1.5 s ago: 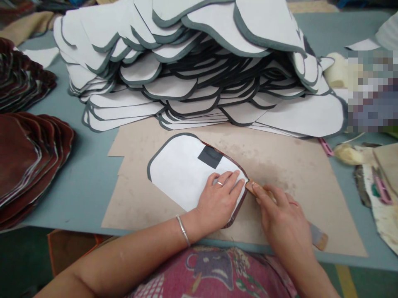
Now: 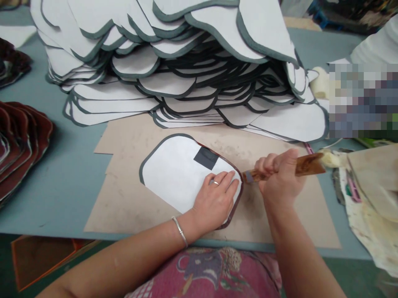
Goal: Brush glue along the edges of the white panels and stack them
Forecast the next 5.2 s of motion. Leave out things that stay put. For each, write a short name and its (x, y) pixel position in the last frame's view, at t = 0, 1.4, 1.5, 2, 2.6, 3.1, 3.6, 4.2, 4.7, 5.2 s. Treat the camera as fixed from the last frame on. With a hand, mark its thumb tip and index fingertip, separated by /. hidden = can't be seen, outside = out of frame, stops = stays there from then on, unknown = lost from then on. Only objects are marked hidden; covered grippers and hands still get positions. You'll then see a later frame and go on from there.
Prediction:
white panel with brown leather backing: (188, 177) (195, 179) (204, 183) (196, 189) (197, 189) (196, 188) (193, 191) (187, 191) (186, 194) (185, 194)
flat wooden edge tool: (287, 168) (276, 177) (266, 181) (264, 235) (269, 205) (270, 181) (276, 222) (278, 227) (279, 226) (276, 208)
left hand: (233, 195)/(239, 182) (233, 205)/(241, 201) (224, 219)/(235, 223) (223, 191)/(231, 177) (226, 175)/(232, 168) (225, 174)/(232, 162) (227, 190)/(240, 185) (225, 208)/(239, 201) (223, 220)/(236, 208) (221, 200)/(231, 196)
right hand: (292, 153)/(277, 176) (252, 173)/(258, 187) (251, 179)/(258, 181) (243, 218)/(233, 200) (246, 192)/(237, 179) (247, 175)/(239, 165) (254, 205)/(247, 190) (257, 219)/(246, 201) (257, 222)/(245, 204) (256, 207)/(241, 192)

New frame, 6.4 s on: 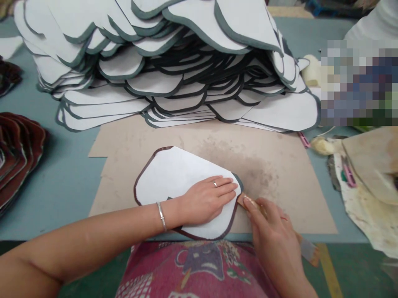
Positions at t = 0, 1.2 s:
flat wooden edge tool: (279, 228) (278, 183)
right hand: (255, 213)/(245, 197) (253, 189)/(241, 180)

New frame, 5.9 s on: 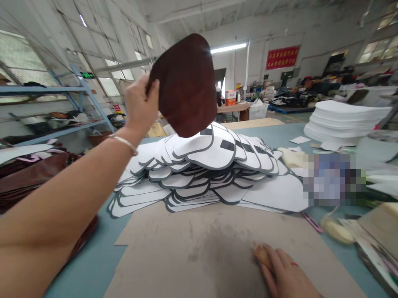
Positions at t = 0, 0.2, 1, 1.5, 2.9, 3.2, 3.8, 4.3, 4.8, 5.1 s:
white panel with brown leather backing: (185, 85) (157, 191) (203, 273) (201, 280) (196, 269) (203, 278) (202, 295) stops
flat wooden edge tool: (266, 261) (260, 274) outside outside (375, 280) outside outside outside outside outside
left hand: (159, 80)/(157, 88) (178, 202)/(195, 190) (252, 296)/(263, 279) (253, 294)/(266, 279) (240, 293)/(256, 280) (252, 289)/(264, 268) outside/(267, 283) outside outside/(262, 296) outside/(258, 287)
right hand: (266, 262)/(263, 249) (259, 273)/(249, 247) (288, 288)/(276, 279) outside (345, 263)/(326, 245) outside/(288, 284) outside outside outside outside/(271, 285)

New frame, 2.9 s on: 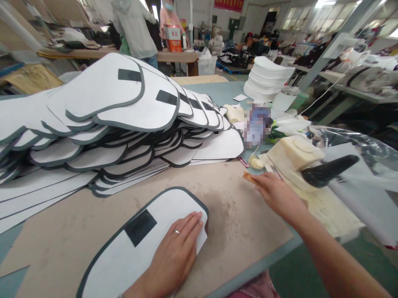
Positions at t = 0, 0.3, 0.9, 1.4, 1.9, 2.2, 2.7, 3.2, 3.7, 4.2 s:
white panel with brown leather backing: (144, 248) (154, 249) (156, 263) (154, 265) (155, 261) (154, 264) (150, 260) (152, 261) (152, 260) (150, 263)
flat wooden edge tool: (271, 189) (248, 232) (251, 265) (253, 259) (252, 236) (242, 217) (250, 263) (232, 222) (252, 278) (234, 226)
left hand: (192, 241)/(205, 224) (202, 231)/(211, 212) (207, 243)/(213, 221) (205, 257)/(213, 233) (203, 246)/(209, 232) (203, 246)/(206, 227) (195, 260)/(204, 245) (197, 248)/(201, 229) (202, 258)/(204, 243) (202, 257)/(204, 243)
right hand: (259, 186)/(250, 178) (235, 226)/(227, 213) (234, 255)/(224, 236) (238, 257)/(223, 237) (240, 242)/(220, 230) (233, 226)/(215, 221) (237, 269)/(219, 249) (219, 224)/(208, 214) (238, 277)/(221, 254) (219, 227)/(208, 216)

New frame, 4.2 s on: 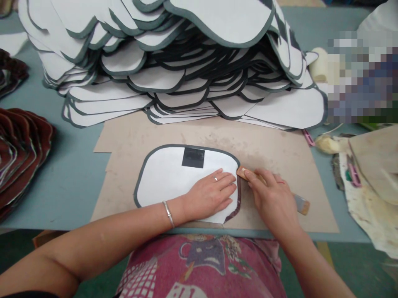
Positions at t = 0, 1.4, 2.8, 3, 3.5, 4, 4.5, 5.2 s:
white panel with brown leather backing: (187, 184) (190, 177) (189, 181) (189, 181) (189, 181) (195, 187) stops
flat wooden edge tool: (274, 190) (279, 222) (264, 177) (255, 165) (231, 137) (265, 221) (265, 181) (270, 210)
left hand: (232, 199)/(236, 190) (223, 204)/(234, 198) (211, 177)/(217, 173) (211, 177)/(217, 173) (210, 178)/(216, 174) (229, 175)/(232, 162) (226, 176)/(229, 156) (227, 187)/(238, 176)
right hand: (254, 185)/(245, 172) (261, 213)/(247, 195) (248, 183)/(234, 173) (240, 171)/(227, 164) (214, 144)/(205, 141) (246, 210)/(237, 193) (246, 177)/(238, 167) (251, 201)/(245, 185)

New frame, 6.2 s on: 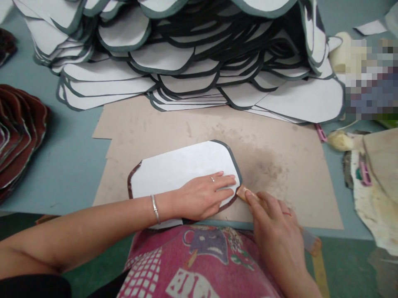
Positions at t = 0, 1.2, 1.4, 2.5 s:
flat wooden edge tool: (279, 219) (264, 167) (275, 189) (288, 188)
left hand: (221, 204)/(235, 196) (219, 192)/(227, 182) (222, 192)/(233, 187) (226, 196)/(236, 189)
right hand: (259, 213)/(248, 193) (244, 168)/(231, 158) (253, 183)/(243, 171) (264, 190)/(249, 176)

